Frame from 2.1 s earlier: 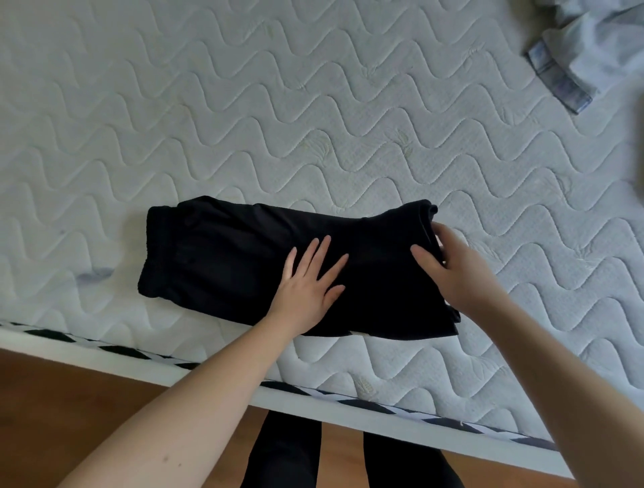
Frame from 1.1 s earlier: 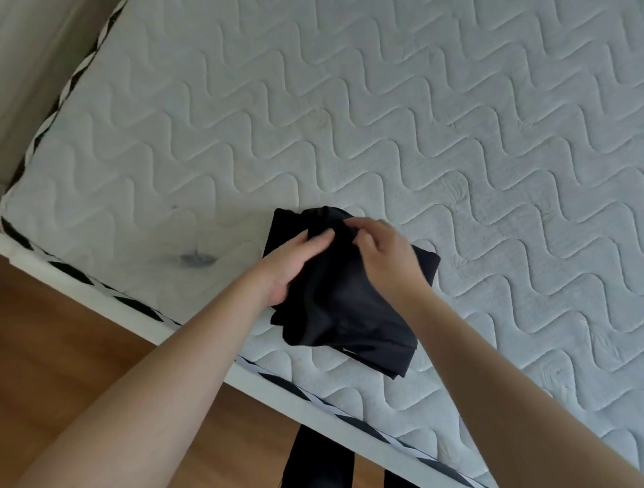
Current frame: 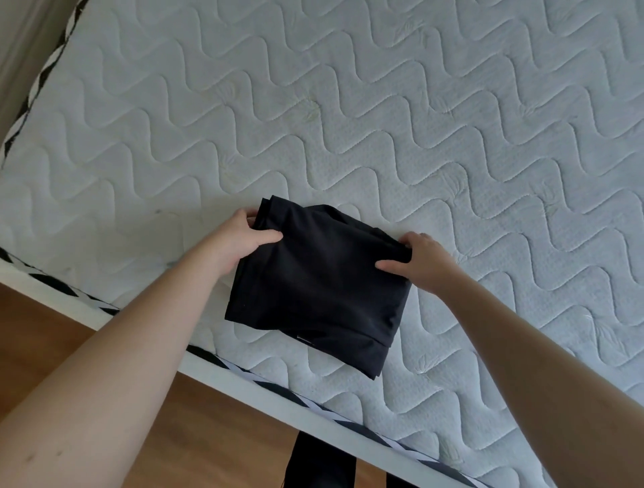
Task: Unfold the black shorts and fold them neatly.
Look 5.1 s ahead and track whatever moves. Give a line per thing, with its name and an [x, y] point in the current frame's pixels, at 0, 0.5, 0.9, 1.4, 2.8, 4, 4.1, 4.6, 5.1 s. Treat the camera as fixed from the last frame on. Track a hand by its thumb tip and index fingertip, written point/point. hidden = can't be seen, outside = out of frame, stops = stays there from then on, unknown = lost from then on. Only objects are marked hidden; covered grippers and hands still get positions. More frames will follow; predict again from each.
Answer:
black shorts: [322, 285] [407, 259] [582, 215] [510, 292] [500, 286] outside hidden hidden hidden
left hand: [282, 234]/[269, 218] [341, 230]/[358, 196] [481, 218]/[512, 178] [421, 322]/[439, 303] [448, 273]/[429, 262] outside unknown
right hand: [375, 262]/[395, 246] [482, 260]/[490, 238] outside [552, 391]/[552, 368] [544, 356]/[587, 347] outside unknown

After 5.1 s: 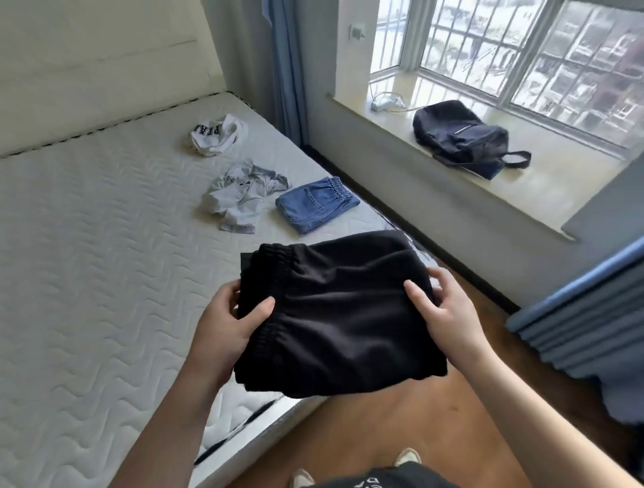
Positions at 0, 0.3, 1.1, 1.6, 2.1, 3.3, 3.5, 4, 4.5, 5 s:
black shorts: [340, 314] [492, 305] [604, 245] [568, 177] [580, 135] [458, 93] [437, 90] [396, 97] [358, 131] [328, 164]
left hand: [274, 300]/[260, 280] [412, 277]/[390, 252] [536, 222]/[513, 206] [516, 169]/[509, 155] [525, 141]/[518, 128] [420, 113]/[413, 102] [403, 110]/[395, 102] [371, 122]/[361, 116] [339, 152]/[325, 153] [307, 179]/[296, 179]
right hand: [406, 283]/[413, 269] [548, 293]/[551, 274] outside [605, 186]/[615, 176] [600, 140]/[607, 129] [466, 95]/[464, 87] [443, 91]/[440, 84] [399, 97]/[394, 92] [365, 130]/[360, 127] [343, 164]/[341, 163]

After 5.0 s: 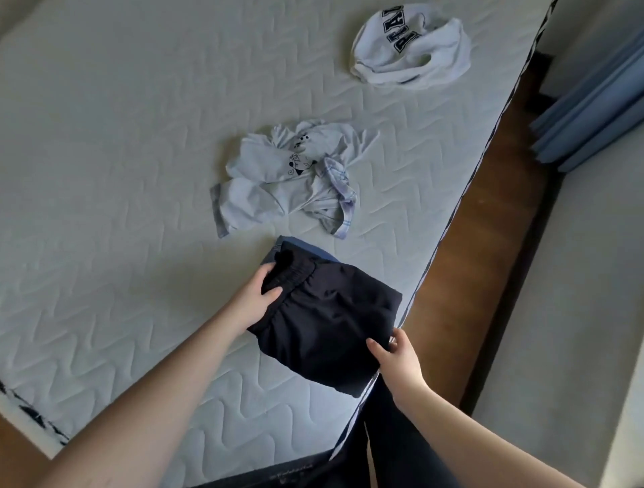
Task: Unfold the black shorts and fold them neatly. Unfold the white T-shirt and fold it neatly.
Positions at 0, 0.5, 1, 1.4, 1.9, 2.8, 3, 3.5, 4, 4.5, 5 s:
black shorts: [326, 319] [320, 309] [316, 305] [303, 292] stops
left hand: [281, 287]/[279, 263] [289, 277]/[278, 267] [287, 270]/[281, 252] [308, 310]/[304, 287] [320, 323]/[310, 299] [319, 416]/[319, 362] [356, 435]/[347, 373] [632, 458]/[567, 351] outside/[592, 227] outside/[605, 115] outside/[630, 11]
right hand: [369, 341]/[376, 333] [365, 307]/[373, 305] [368, 303]/[384, 293] [332, 304]/[337, 278] [342, 333]/[348, 308] [421, 407]/[421, 353] [506, 447]/[483, 363] outside outside outside outside

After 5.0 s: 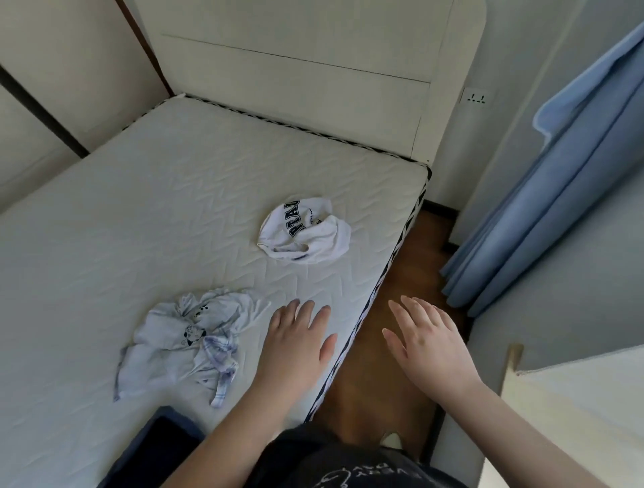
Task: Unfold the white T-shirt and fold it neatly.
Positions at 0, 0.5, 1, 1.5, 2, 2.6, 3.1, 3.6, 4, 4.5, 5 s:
white T-shirt with black lettering: [304, 230] [304, 230] [304, 230] [304, 230] [304, 230] [297, 227] [283, 221] [271, 191] [265, 132] [283, 99] [287, 186]
left hand: [327, 336]/[320, 313] [292, 277]/[285, 266] [273, 260]/[269, 242] [276, 254]/[274, 240] [267, 260]/[273, 249] [259, 261]/[262, 261] [255, 242]/[251, 247] [209, 161]/[212, 165] [161, 57]/[173, 62] outside/[176, 12] [210, 166]/[202, 168]
right hand: [388, 332]/[398, 308] [335, 264]/[338, 245] [310, 231]/[310, 216] [305, 236]/[300, 225] [308, 252]/[301, 246] [313, 243]/[315, 241] [311, 217]/[318, 214] [303, 129]/[299, 132] [295, 37]/[290, 37] outside [280, 117]/[272, 117]

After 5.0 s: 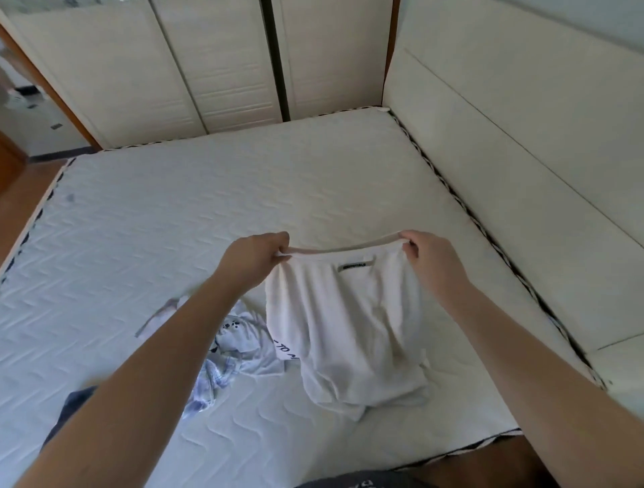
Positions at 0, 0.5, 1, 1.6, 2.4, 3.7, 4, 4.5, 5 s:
white T-shirt with black lettering: [349, 330] [352, 317] [362, 280] [356, 291] [350, 306] [360, 290] [371, 298] [352, 315] [347, 321]
left hand: [288, 252]/[276, 251] [297, 250]/[300, 238] [309, 203]/[314, 204] [339, 284]/[337, 271] [344, 403]/[352, 383] [305, 295]/[311, 278] [292, 292]/[295, 271] [226, 347]/[227, 326] [239, 356]/[243, 346]
right hand: [409, 243]/[402, 234] [404, 256]/[399, 247] [382, 207]/[382, 194] [381, 276]/[378, 269] [413, 382]/[400, 367] [447, 288]/[445, 277] [479, 294]/[472, 289] [485, 310]/[485, 314] [477, 321]/[478, 318]

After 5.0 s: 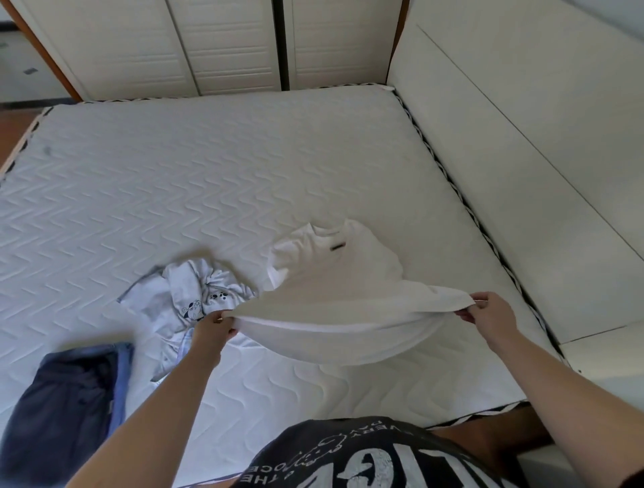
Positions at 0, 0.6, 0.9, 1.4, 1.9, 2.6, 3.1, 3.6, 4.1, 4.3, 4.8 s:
white T-shirt with black lettering: [342, 297] [339, 288] [345, 282] [354, 181] [349, 93] [366, 163] [364, 250] [361, 281] [368, 304] [368, 306] [367, 309]
left hand: [228, 326]/[233, 316] [200, 321]/[201, 324] [220, 295]/[225, 283] [208, 92]/[213, 78] outside [257, 152]/[254, 150] [270, 304]/[272, 299] [275, 383]/[274, 383] [286, 423]/[284, 428] [287, 433]/[286, 442] [282, 398]/[278, 411]
right hand: [468, 306]/[470, 303] [504, 309]/[492, 301] [498, 285]/[492, 277] [511, 100]/[513, 82] outside [497, 146]/[494, 144] [484, 295]/[480, 290] [485, 355]/[487, 352] [492, 389]/[494, 390] [493, 395]/[495, 397] [468, 365]/[475, 356]

